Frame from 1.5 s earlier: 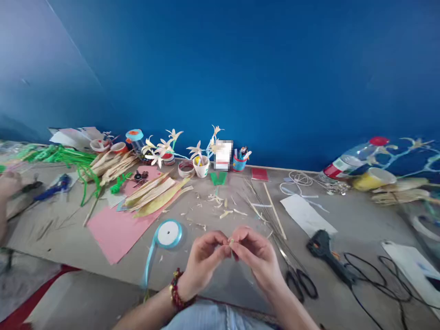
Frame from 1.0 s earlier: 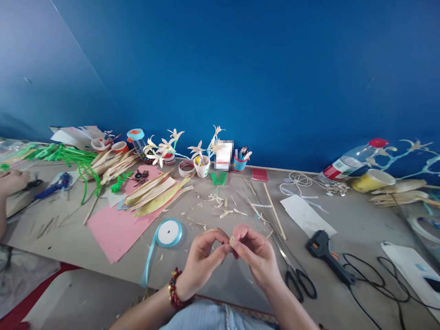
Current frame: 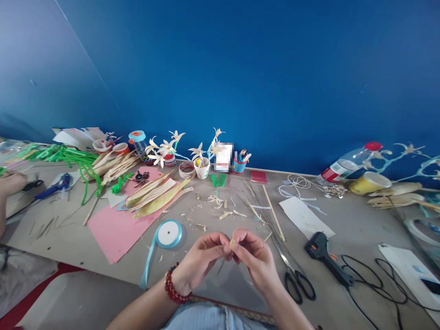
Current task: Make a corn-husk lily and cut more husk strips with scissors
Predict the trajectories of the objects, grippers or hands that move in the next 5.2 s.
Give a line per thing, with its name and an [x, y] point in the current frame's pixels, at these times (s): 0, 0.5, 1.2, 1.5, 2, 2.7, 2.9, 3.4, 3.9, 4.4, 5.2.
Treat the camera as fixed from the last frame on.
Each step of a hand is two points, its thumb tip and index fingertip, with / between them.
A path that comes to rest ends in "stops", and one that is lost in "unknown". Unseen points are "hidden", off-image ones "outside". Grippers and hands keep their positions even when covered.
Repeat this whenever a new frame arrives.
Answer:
wire stem with corn-husk flower core: [230, 246] [230, 248] [229, 244] [229, 243] [228, 243] [229, 242] [230, 241] [231, 241] [228, 237] [226, 236] [226, 232]
black hot glue gun: [324, 254] [324, 254] [324, 254] [324, 254] [324, 254] [324, 254] [324, 254] [324, 254] [324, 254] [323, 252] [338, 253]
left hand: [231, 247]/[231, 253] [232, 248]/[231, 255] [230, 244]/[229, 254] [230, 242]/[230, 254] [227, 242]/[227, 244] [231, 242]/[231, 249] [232, 242]/[231, 247] [233, 241]/[231, 247] [227, 238]/[224, 244] [225, 237]/[222, 244] [227, 232]/[223, 240]
right hand: [233, 244]/[235, 247] [233, 246]/[235, 251] [232, 239]/[232, 245] [232, 240]/[233, 244] [231, 239]/[232, 244] [232, 239]/[234, 245] [233, 239]/[235, 244] [234, 239]/[235, 243] [283, 248]/[278, 242] [331, 266]/[330, 255] [319, 257]/[315, 257]

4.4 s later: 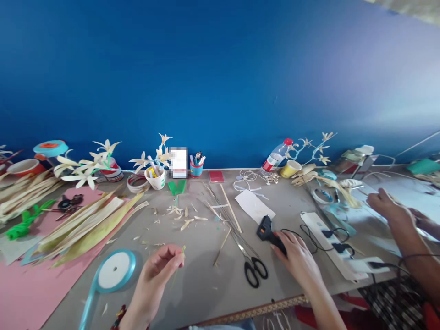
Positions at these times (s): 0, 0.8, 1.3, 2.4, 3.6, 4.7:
black hot glue gun: [269, 234] [274, 236] [210, 268] stops
right hand: [276, 243]/[275, 234] [264, 242]/[262, 242] [204, 284]/[207, 280] [205, 273]/[207, 273] [205, 275]/[206, 275] [206, 277]/[208, 280]

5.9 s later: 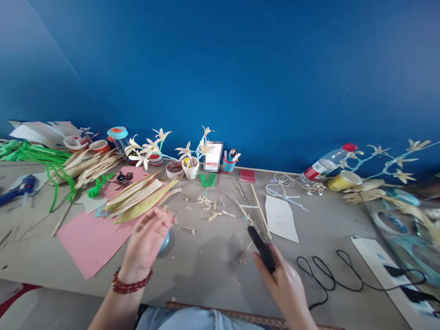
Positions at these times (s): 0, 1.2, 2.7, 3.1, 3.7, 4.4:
wire stem with corn-husk flower core: [170, 217] [210, 230] [195, 214] [200, 215] [204, 221] [214, 232]
black hot glue gun: [263, 249] [291, 249] stops
corn-husk petal: hidden [214, 217] [214, 217] [215, 217] [218, 216] [218, 238]
left hand: [170, 218]/[166, 226] [208, 232]/[205, 238] [196, 213]/[196, 218] [199, 215]/[198, 221] [204, 221]/[202, 225] [212, 234]/[211, 238]
right hand: [257, 255]/[261, 250] [252, 239]/[250, 239] [228, 200]/[223, 200] [225, 216]/[219, 218] [223, 218]/[223, 222] [221, 237]/[220, 241]

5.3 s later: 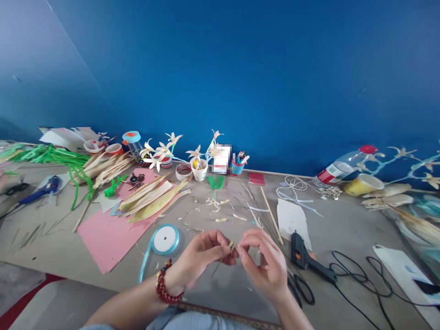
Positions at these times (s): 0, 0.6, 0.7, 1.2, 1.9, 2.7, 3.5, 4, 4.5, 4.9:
left hand: [233, 247]/[228, 252] [233, 250]/[228, 254] [234, 249]/[228, 254] [231, 247]/[230, 257] [231, 248]/[230, 258] [228, 251]/[230, 260] [228, 253]/[228, 259] [228, 255]/[228, 262] stops

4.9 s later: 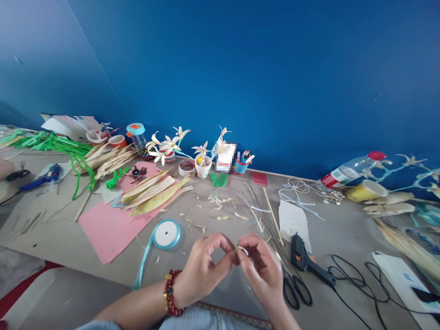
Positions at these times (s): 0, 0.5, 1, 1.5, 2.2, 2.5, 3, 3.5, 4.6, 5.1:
wire stem with corn-husk flower core: [236, 250] [236, 248] [235, 249] [225, 251] [229, 261] [231, 261] [238, 248] [236, 247] [217, 231] [218, 231]
corn-husk petal: [243, 250] [243, 250] [239, 247] [221, 237] [227, 248] [230, 248] [240, 235] [238, 235] [220, 221] [220, 222]
left hand: [232, 252]/[234, 261] [233, 253]/[234, 262] [235, 249]/[233, 256] [226, 247]/[222, 249] [229, 258]/[228, 267] [230, 259]/[229, 269] [239, 251]/[237, 253] [235, 249]/[236, 255] [215, 231]/[216, 238] [216, 232]/[216, 238]
right hand: [240, 248]/[239, 251] [239, 249]/[239, 248] [240, 250]/[239, 245] [237, 253]/[235, 255] [232, 259]/[233, 260] [233, 261]/[236, 262] [240, 245]/[241, 248] [238, 244]/[238, 247] [251, 221]/[243, 217] [241, 220]/[239, 217]

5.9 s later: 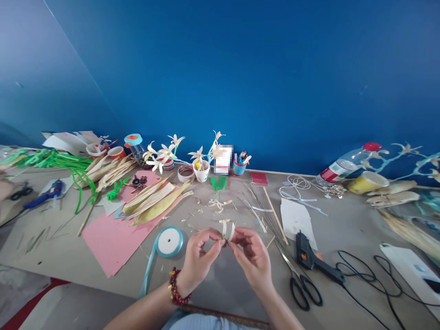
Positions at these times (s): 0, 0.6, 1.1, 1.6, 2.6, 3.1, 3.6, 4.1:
black hot glue gun: [309, 256] [309, 256] [309, 256] [309, 256] [309, 256] [310, 254] [309, 254] [343, 247]
corn-husk petal: [225, 229] [227, 228] [229, 230] [234, 234] [232, 231] stops
corn-husk petal: [232, 232] [234, 231] [237, 234] [240, 238] [239, 235] stops
left hand: [221, 239]/[222, 244] [222, 239]/[225, 243] [224, 241]/[226, 246] [230, 244]/[229, 253] [228, 240]/[229, 248] stops
right hand: [232, 242]/[235, 232] [234, 241]/[236, 232] [233, 244]/[237, 240] [238, 243]/[238, 247] [327, 267]/[327, 254] [316, 264]/[312, 252] [314, 263]/[312, 254] [345, 254]/[335, 248]

